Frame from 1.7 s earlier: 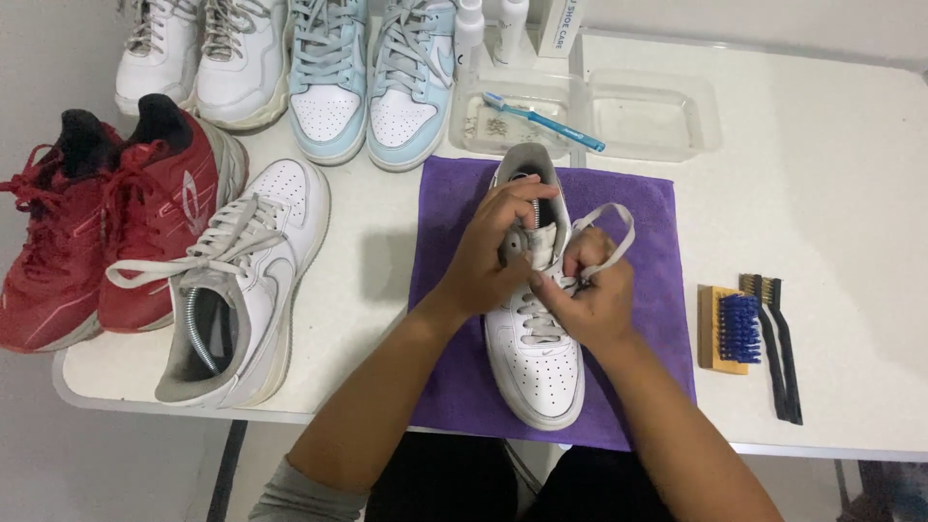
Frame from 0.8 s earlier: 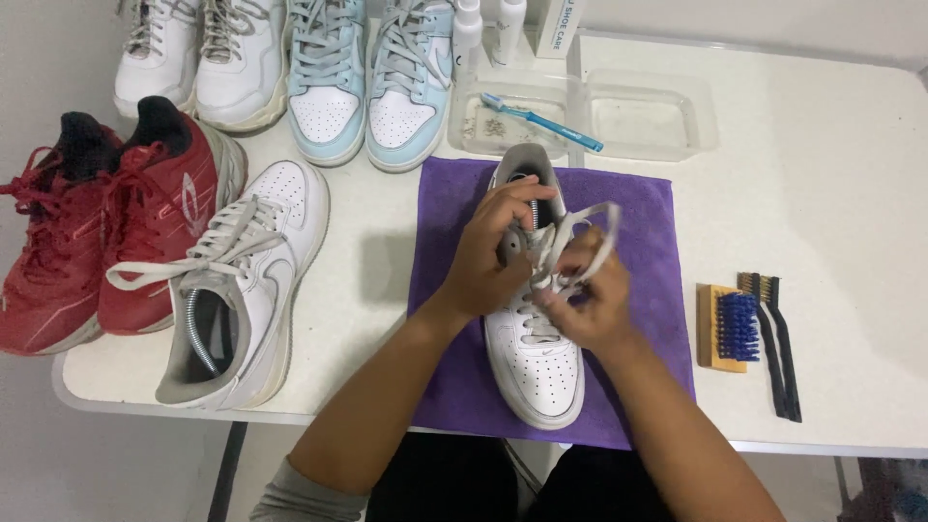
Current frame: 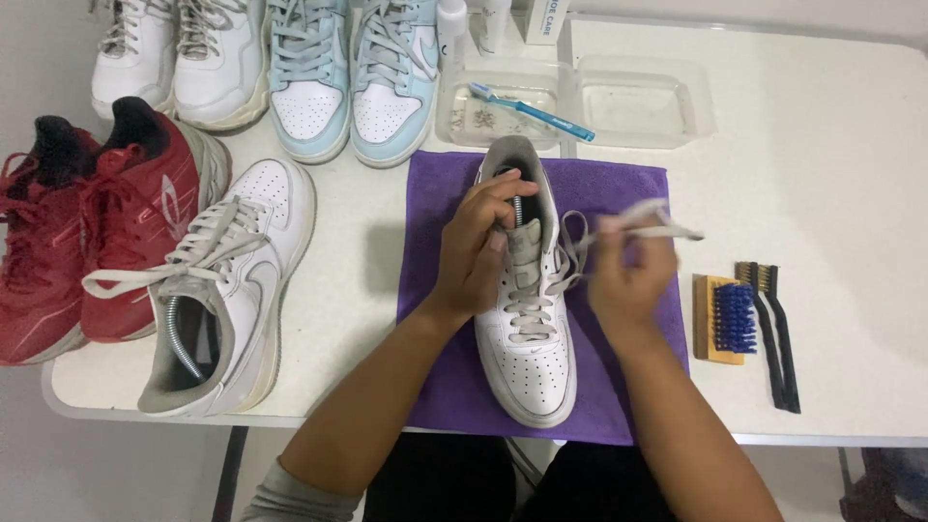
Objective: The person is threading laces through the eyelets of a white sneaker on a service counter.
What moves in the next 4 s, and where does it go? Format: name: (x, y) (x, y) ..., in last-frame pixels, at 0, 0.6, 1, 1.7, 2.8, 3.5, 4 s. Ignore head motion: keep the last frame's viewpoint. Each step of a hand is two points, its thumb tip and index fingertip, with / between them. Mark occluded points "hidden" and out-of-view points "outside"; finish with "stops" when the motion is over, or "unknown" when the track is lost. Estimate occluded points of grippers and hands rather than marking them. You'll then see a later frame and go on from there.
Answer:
off-white flat shoelace: (571, 261) (560, 276) (564, 273) (560, 271) (559, 271) (544, 268) (548, 267)
left hand: (496, 230)/(510, 238) (549, 274)/(544, 265) (556, 291)/(549, 285) (539, 285)/(525, 295) (575, 290)/(547, 277) (572, 321)/(552, 247) (553, 270)/(549, 257)
right hand: (604, 218)/(606, 227) (547, 248)/(547, 217) (567, 234)/(566, 226) (563, 238)/(563, 216) (564, 236)/(564, 219) stops

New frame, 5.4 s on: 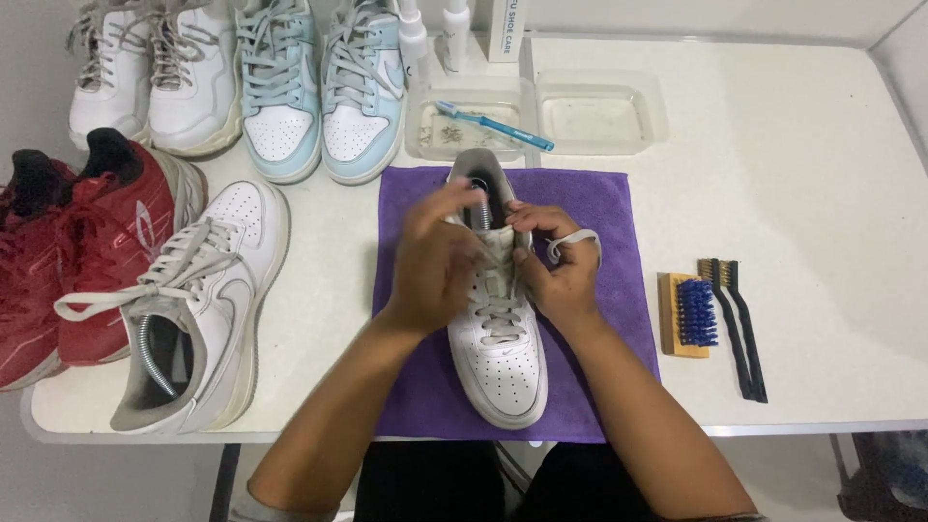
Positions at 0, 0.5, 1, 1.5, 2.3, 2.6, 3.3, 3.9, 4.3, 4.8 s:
off-white flat shoelace: (497, 268) (503, 275) (499, 265) (511, 283) (499, 287) (509, 290) (486, 310) (504, 302) (503, 310) (500, 302)
left hand: (468, 242)/(474, 247) (509, 279)/(507, 251) (438, 229)/(457, 236) (506, 283)/(518, 268) (421, 198)/(416, 172) (505, 294)/(500, 282) (434, 258)/(441, 284) (471, 245)/(473, 238) (486, 249)/(465, 237) (488, 243)/(464, 245)
right hand: (509, 243)/(516, 229) (507, 244)/(514, 230) (515, 242)/(526, 235) (515, 245)/(522, 234) (517, 241)/(522, 230) (520, 243)/(524, 231) (478, 305)/(485, 301) (487, 311)/(499, 308) (475, 315)/(499, 304) (504, 309)/(519, 314)

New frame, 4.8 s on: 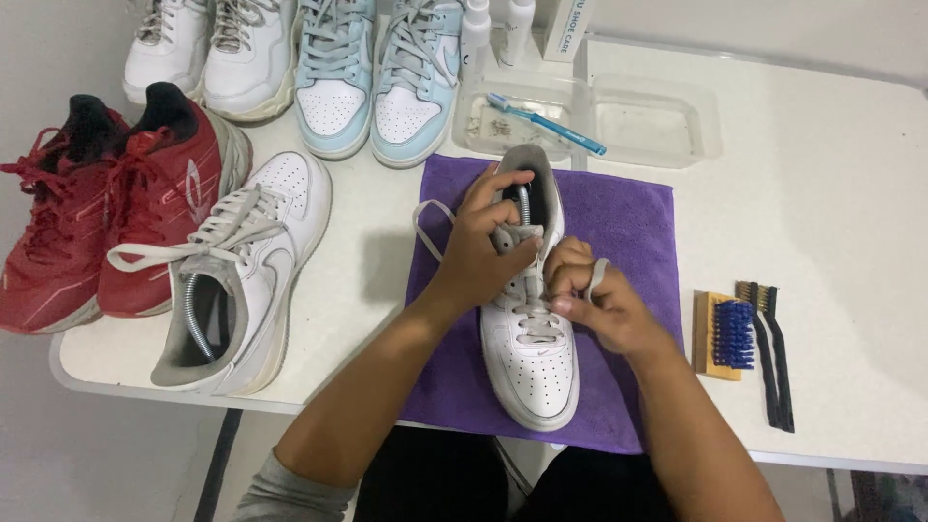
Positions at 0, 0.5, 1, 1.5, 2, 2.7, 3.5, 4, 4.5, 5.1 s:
off-white flat shoelace: (542, 300) (559, 289) (554, 304) (560, 300) (569, 315) (560, 301) (565, 284) (594, 273) (590, 290) (575, 304)
right hand: (548, 308)/(559, 315) (584, 266)/(584, 287) (534, 294)/(552, 313) (523, 292)/(554, 290) (535, 294)/(539, 293) (532, 294)/(535, 284) (527, 277)/(546, 280) (609, 239)/(602, 257) (604, 249)/(581, 255) (530, 279)/(541, 278)

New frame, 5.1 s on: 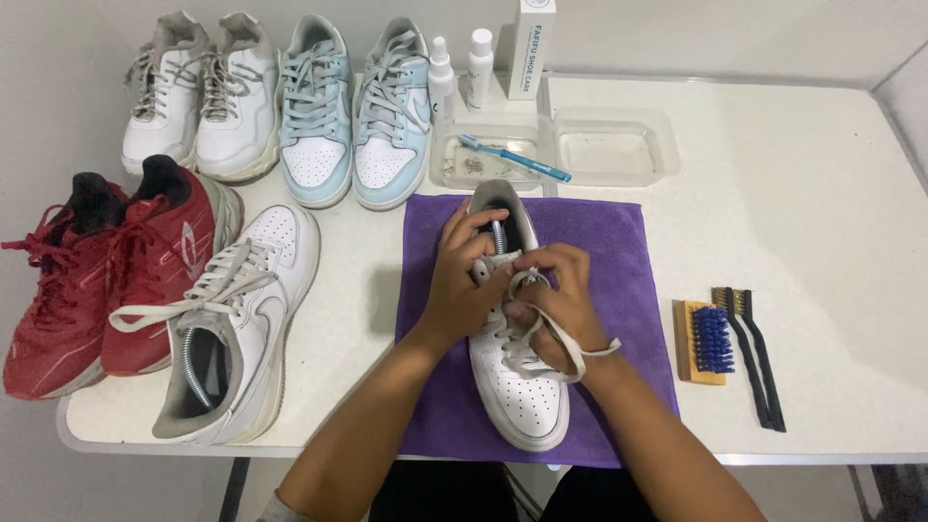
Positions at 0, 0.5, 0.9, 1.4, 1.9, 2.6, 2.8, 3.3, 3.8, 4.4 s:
off-white flat shoelace: (551, 323) (575, 305) (562, 327) (572, 312) (574, 294) (569, 295) (580, 295) (573, 300) (562, 299) (552, 303)
left hand: (511, 264)/(491, 268) (510, 265)/(488, 268) (509, 266)/(487, 271) (511, 265)/(489, 270) (507, 267)/(489, 272) (510, 265)/(490, 271) (503, 265)/(483, 274) (525, 326)/(510, 305) (548, 329)/(540, 313) (533, 327)/(528, 320)
right hand: (506, 304)/(517, 302) (554, 291)/(546, 267) (498, 326)/(519, 310) (521, 297)/(506, 273) (507, 301)/(520, 272) (540, 278)/(539, 288) (626, 230)/(614, 242) (560, 268)/(531, 269) (600, 252)/(568, 275) (581, 262)/(550, 281)

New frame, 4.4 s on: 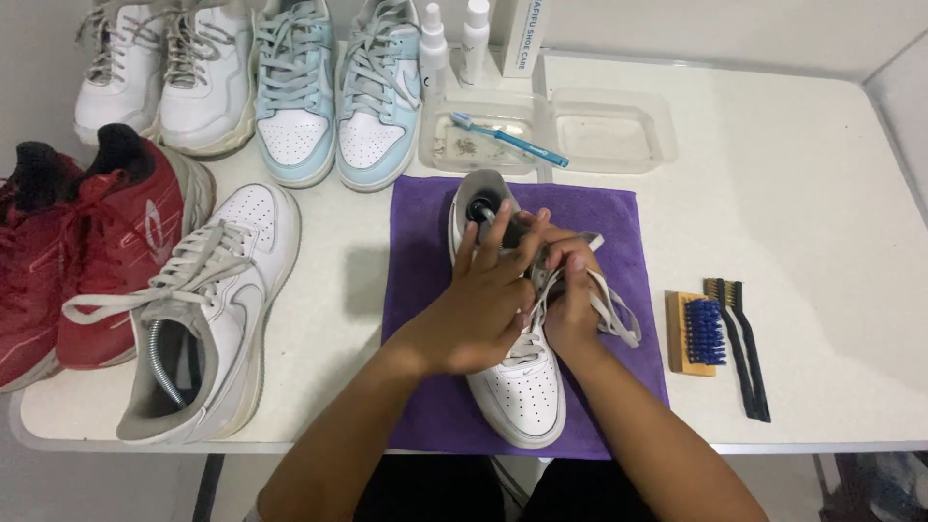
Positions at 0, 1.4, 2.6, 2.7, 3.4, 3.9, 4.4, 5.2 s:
off-white flat shoelace: (548, 294) (550, 308) (539, 302) (531, 306) (535, 313) (540, 304) stops
left hand: (527, 319)/(521, 311) (550, 348)/(505, 313) (487, 286)/(500, 296) (464, 277)/(477, 296) (514, 295)/(508, 296) (540, 326)/(513, 277) (513, 295)/(497, 289) (529, 291)/(529, 276)
right hand: (582, 253)/(547, 272) (578, 271)/(543, 270) (615, 277)/(546, 273) (607, 280)/(542, 276) (597, 276)/(546, 276) (594, 276)/(543, 276) (589, 276)/(541, 276) (553, 321)/(566, 212)

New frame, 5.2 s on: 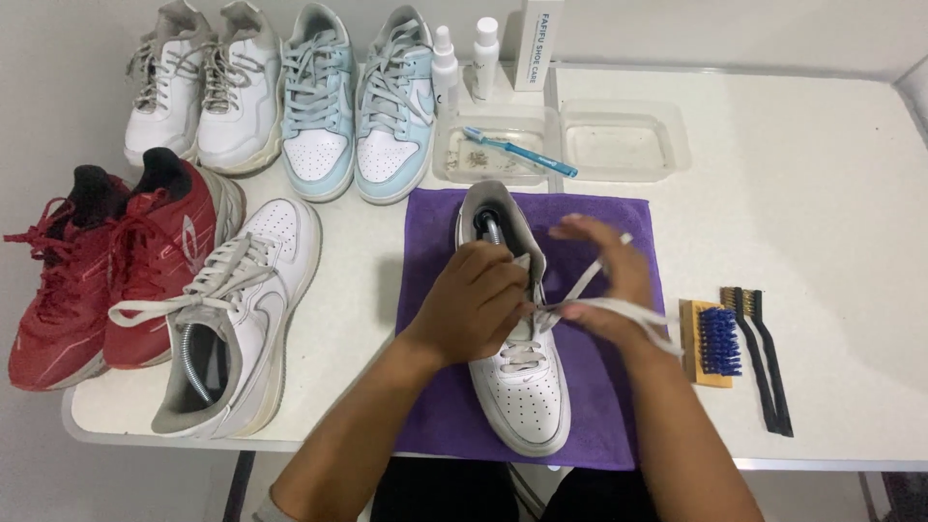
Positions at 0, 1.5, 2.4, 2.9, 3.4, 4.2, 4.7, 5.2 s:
off-white flat shoelace: (547, 312) (522, 312) (531, 315) (524, 311) (506, 329) (546, 320) (548, 332) (531, 357)
left hand: (533, 298)/(534, 284) (463, 256)/(467, 271) (521, 326)/(509, 305) (497, 293)/(491, 277) (391, 214)/(389, 222) (515, 276)/(494, 272) (519, 267)/(505, 273) (519, 281)/(502, 270)
right hand: (558, 328)/(573, 221) (521, 321)/(530, 258) (516, 320)/(528, 255) (516, 322)/(530, 259) (514, 319)/(527, 260) (554, 244)/(563, 237) (546, 290)/(539, 261) (519, 351)/(522, 338)

